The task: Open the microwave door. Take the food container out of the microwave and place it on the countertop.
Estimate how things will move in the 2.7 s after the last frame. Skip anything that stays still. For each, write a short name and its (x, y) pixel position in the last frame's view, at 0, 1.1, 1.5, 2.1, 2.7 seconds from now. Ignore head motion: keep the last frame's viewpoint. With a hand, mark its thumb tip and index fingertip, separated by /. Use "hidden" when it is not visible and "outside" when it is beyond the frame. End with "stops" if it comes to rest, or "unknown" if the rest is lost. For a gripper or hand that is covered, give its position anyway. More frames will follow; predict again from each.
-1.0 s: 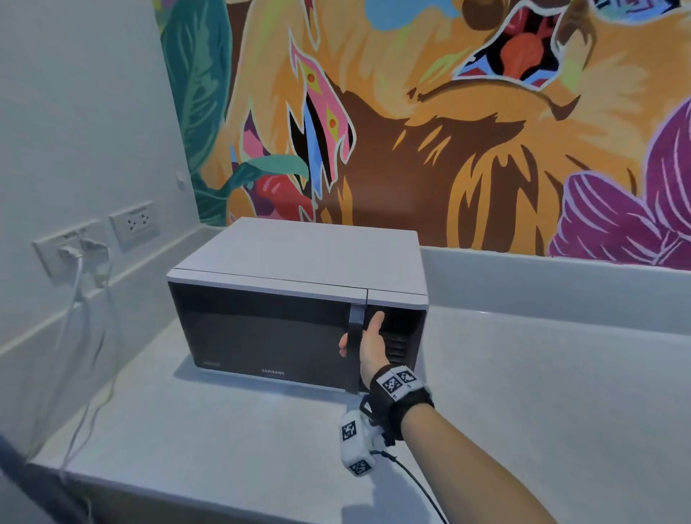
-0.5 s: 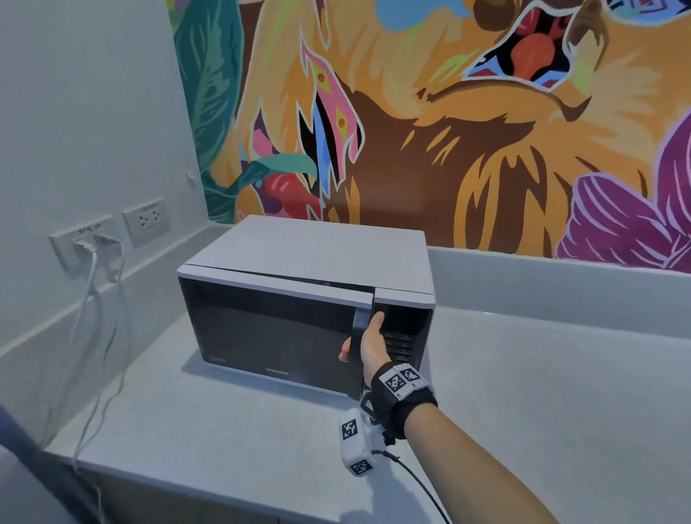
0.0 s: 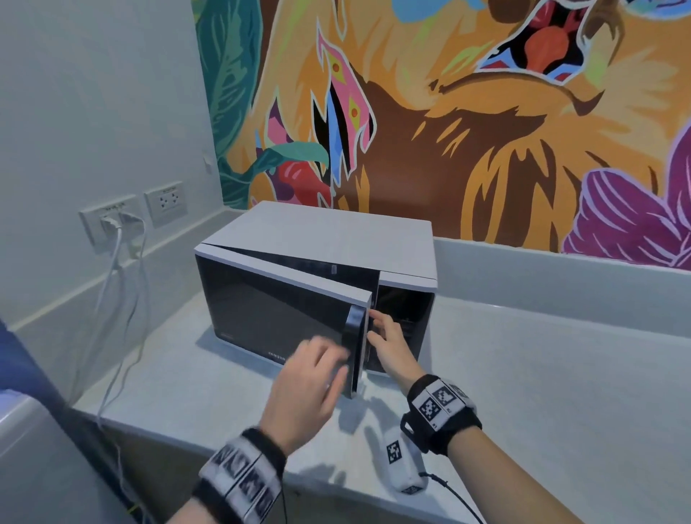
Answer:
black microwave door: (281, 316) (114, 374) (175, 324) stops
translucent lidded food container: hidden (311, 290) (311, 295) (306, 295) (437, 422)
left hand: (347, 371)/(347, 365) (192, 353)/(153, 322) (289, 297)/(285, 306) (286, 296)/(287, 302) (423, 431)/(394, 392)
right hand: (367, 331)/(363, 312) (323, 322)/(315, 315) unknown

